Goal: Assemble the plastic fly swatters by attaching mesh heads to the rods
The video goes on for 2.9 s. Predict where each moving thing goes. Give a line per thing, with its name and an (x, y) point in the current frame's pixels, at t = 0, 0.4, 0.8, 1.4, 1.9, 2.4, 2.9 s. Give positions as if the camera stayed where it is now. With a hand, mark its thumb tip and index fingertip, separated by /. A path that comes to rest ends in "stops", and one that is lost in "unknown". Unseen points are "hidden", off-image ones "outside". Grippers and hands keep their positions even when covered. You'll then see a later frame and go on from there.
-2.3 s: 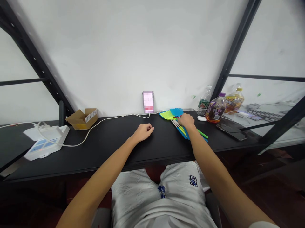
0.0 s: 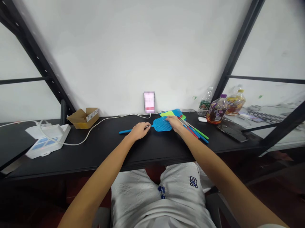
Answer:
blue plastic swatter handle: (126, 132) (123, 133) (123, 134) (120, 135) (129, 132) (147, 127) (143, 124)
thin metal swatter rod: (147, 127) (144, 128) (144, 128) (142, 128) (152, 126) (158, 121) (165, 115)
right hand: (164, 120)/(164, 120) (164, 123)/(164, 123) (164, 122)/(164, 122) (168, 120)/(168, 117) (155, 123)/(156, 128) (165, 114)/(166, 121) (178, 111)/(177, 116)

